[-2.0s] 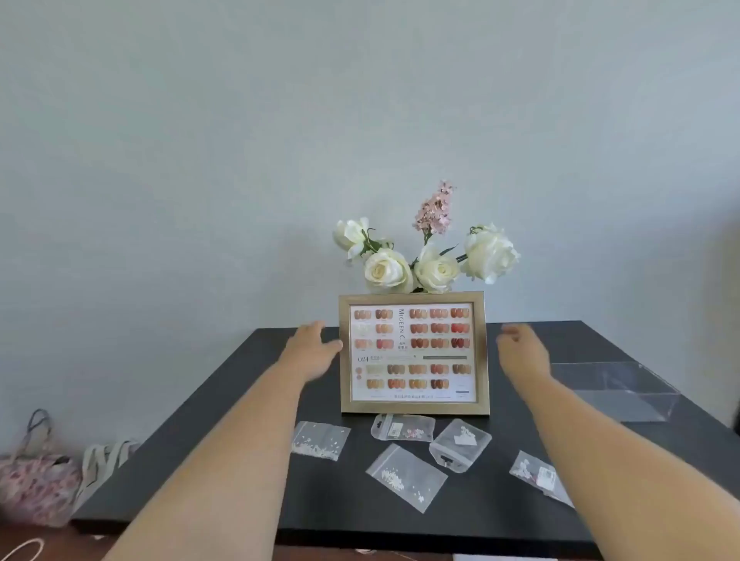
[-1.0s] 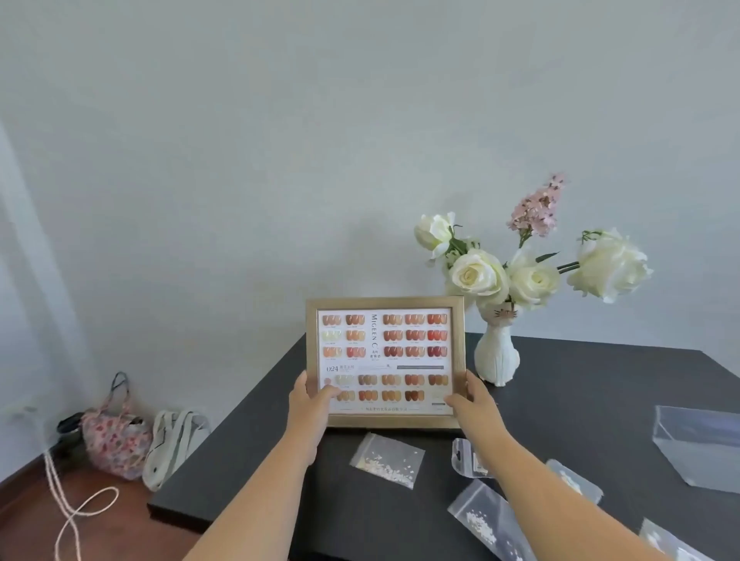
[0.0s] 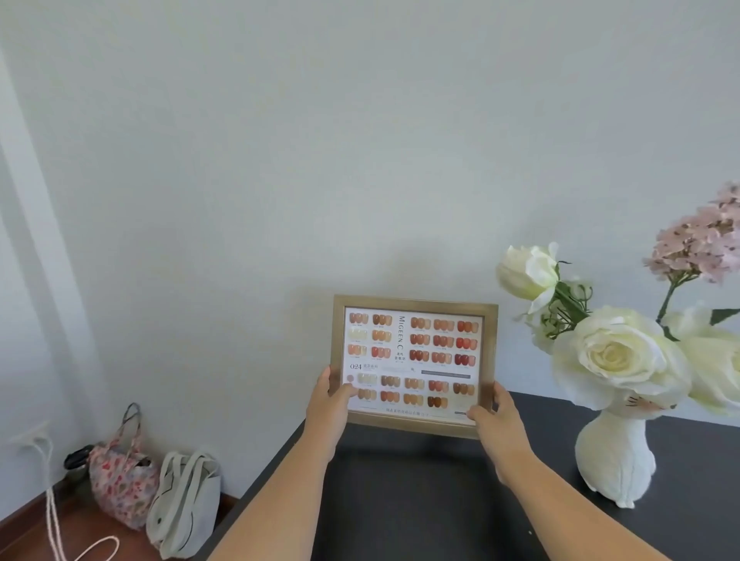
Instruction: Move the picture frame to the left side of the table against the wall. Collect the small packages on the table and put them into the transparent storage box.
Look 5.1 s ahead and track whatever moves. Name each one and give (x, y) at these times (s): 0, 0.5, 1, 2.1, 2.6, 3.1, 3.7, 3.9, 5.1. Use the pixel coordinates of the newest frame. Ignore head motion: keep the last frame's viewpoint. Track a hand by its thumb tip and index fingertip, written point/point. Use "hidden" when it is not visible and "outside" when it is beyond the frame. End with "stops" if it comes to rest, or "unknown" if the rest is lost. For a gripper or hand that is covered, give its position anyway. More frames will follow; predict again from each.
gold picture frame with nail color chart: (413, 365) (428, 355) (435, 356) stops
left hand: (359, 380)/(340, 365) (378, 373)/(366, 356) (381, 384)/(369, 356) (388, 423)/(362, 379) (425, 478)/(411, 431) outside outside outside outside
right hand: (466, 407)/(482, 382) (478, 391)/(494, 370) (479, 395)/(498, 372) (492, 438)/(508, 398) (511, 498)/(490, 479) outside outside outside outside

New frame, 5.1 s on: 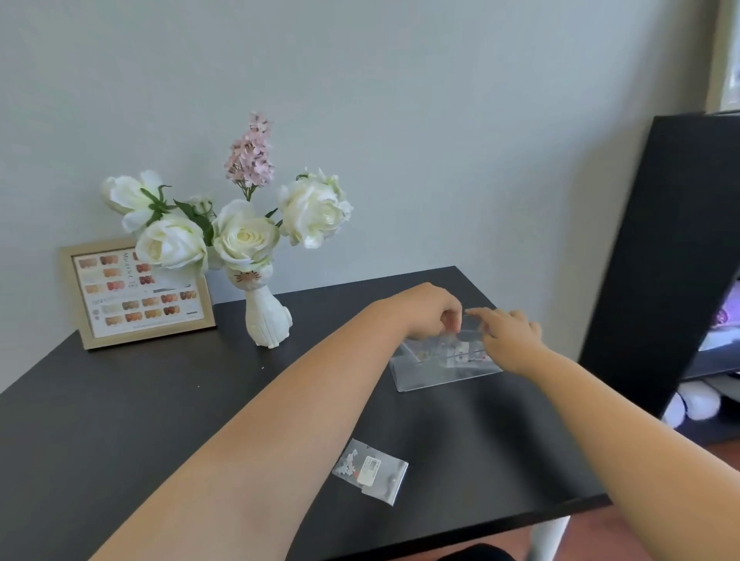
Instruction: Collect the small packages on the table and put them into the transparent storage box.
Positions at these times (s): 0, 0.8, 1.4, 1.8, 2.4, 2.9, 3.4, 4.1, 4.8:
rounded clear pouch with white label: (291, 445) (291, 445) (307, 430) (350, 350) (424, 334) (433, 365) hidden hidden hidden
labeled rectangular packet of nail charms: (370, 470) (370, 470) (384, 465) (403, 435) (467, 334) (467, 357) hidden hidden hidden
clear zip bag of white beads: (210, 509) (210, 509) (210, 509) (210, 509) (210, 509) (210, 509) (210, 509) (222, 496) (374, 348)
left hand: (429, 320)/(454, 332) (337, 401)/(340, 371) (297, 465)/(285, 431) (327, 360)/(336, 336) (395, 333)/(415, 301) (407, 343)/(407, 322) (291, 436)/(288, 400) (249, 502)/(229, 476) (366, 334)/(385, 332)
right hand: (492, 331)/(465, 312) (417, 393)/(406, 395) (373, 495)/(378, 446) (402, 433)/(383, 419) (482, 329)/(467, 330) (490, 336)/(463, 337) (440, 362)/(422, 352) (425, 381)/(399, 355) (476, 370)/(458, 335)

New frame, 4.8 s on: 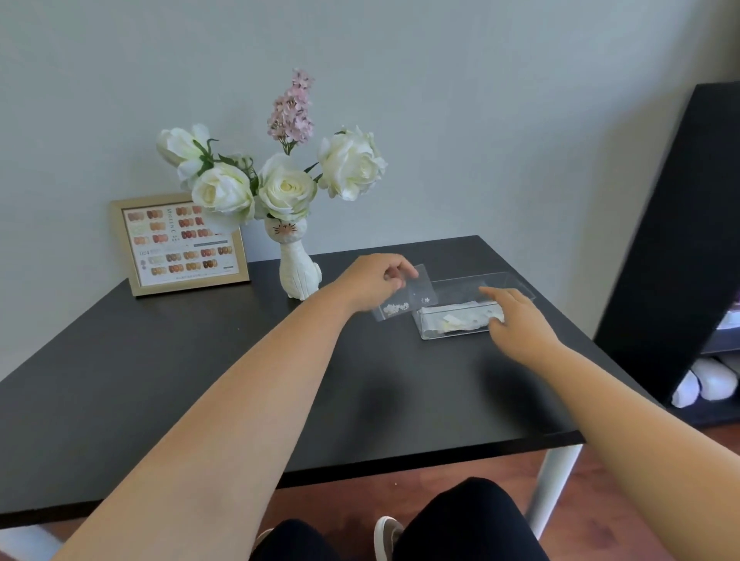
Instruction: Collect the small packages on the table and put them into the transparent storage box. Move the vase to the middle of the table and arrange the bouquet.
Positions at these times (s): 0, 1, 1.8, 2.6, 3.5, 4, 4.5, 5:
clear zip bag of white beads: (404, 295) (470, 315) (470, 315) (470, 315) hidden hidden hidden hidden
bouquet of white roses and pink blossoms: (279, 170) (279, 170) (279, 170) (279, 170) (279, 170) (284, 173) (296, 173) (301, 175)
left hand: (397, 281)/(415, 279) (461, 292)/(466, 295) (445, 300)/(428, 285) (297, 331)/(298, 325) (276, 292)/(268, 278) (292, 280)/(282, 266) (295, 270)/(287, 256) (294, 264)/(287, 252)
right hand: (498, 320)/(482, 289) (511, 328)/(504, 295) (518, 331)/(508, 299) (377, 351)/(361, 330) (311, 280)/(317, 263) (305, 279)/(317, 262) (307, 268)/(320, 253) (304, 264)/(320, 252)

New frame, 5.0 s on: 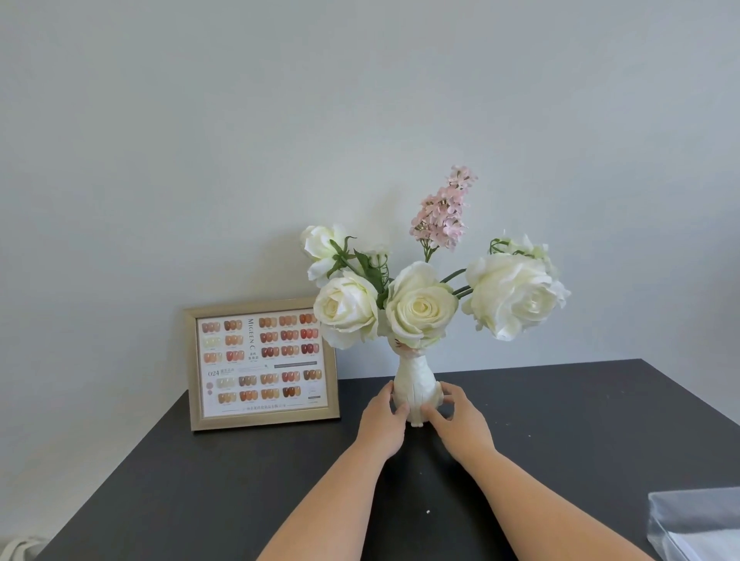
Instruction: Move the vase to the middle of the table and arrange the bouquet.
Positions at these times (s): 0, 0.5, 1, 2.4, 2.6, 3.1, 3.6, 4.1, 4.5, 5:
bouquet of white roses and pink blossoms: (425, 285) (424, 284) (415, 268) (409, 280) (410, 281) (416, 281) stops
left hand: (406, 401)/(392, 378) (382, 339)/(356, 317) (362, 264)/(338, 249) (387, 295)/(399, 279) (378, 298)/(391, 279) (348, 275)/(341, 260) (377, 264)/(380, 257) (366, 259)/(372, 252) (384, 261)/(384, 247) (405, 284)/(409, 278)
right hand: (422, 404)/(438, 382) (477, 334)/(517, 312) (455, 276)/(504, 234) (406, 258)/(434, 257) (418, 277)/(445, 278) (469, 269)/(478, 260) (448, 264)/(473, 269) (455, 253)/(470, 266) (404, 234)/(423, 233) (404, 250)/(413, 243)

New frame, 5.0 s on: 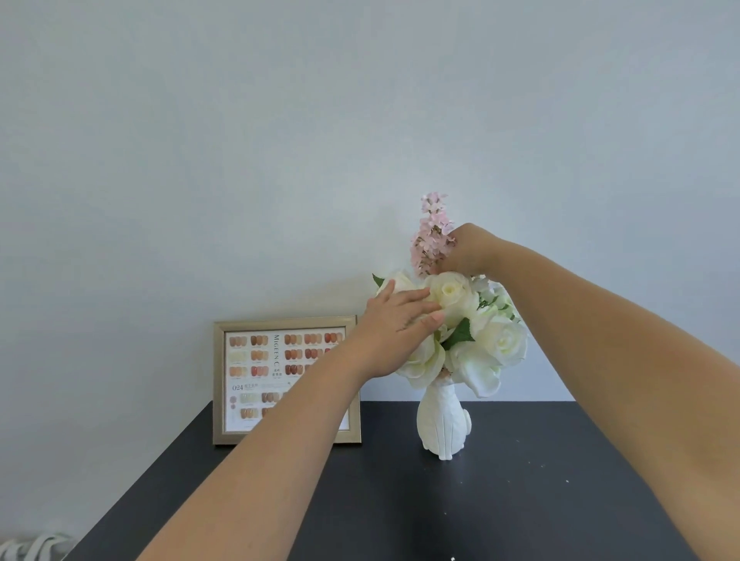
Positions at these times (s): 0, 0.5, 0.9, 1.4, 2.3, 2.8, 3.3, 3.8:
left hand: (436, 311)/(440, 303) (429, 306)/(430, 285) (407, 347)/(400, 314) (416, 344)/(405, 312) (386, 299)/(377, 276) (391, 278)/(382, 265) (383, 267)/(397, 289) (398, 264)/(412, 298)
right hand: (435, 273)/(444, 266) (435, 274)/(450, 266) (535, 308)/(524, 297) (475, 340)/(470, 330) (516, 280)/(506, 263) (494, 271)/(487, 263) (480, 288)/(480, 268) (475, 295)/(461, 286)

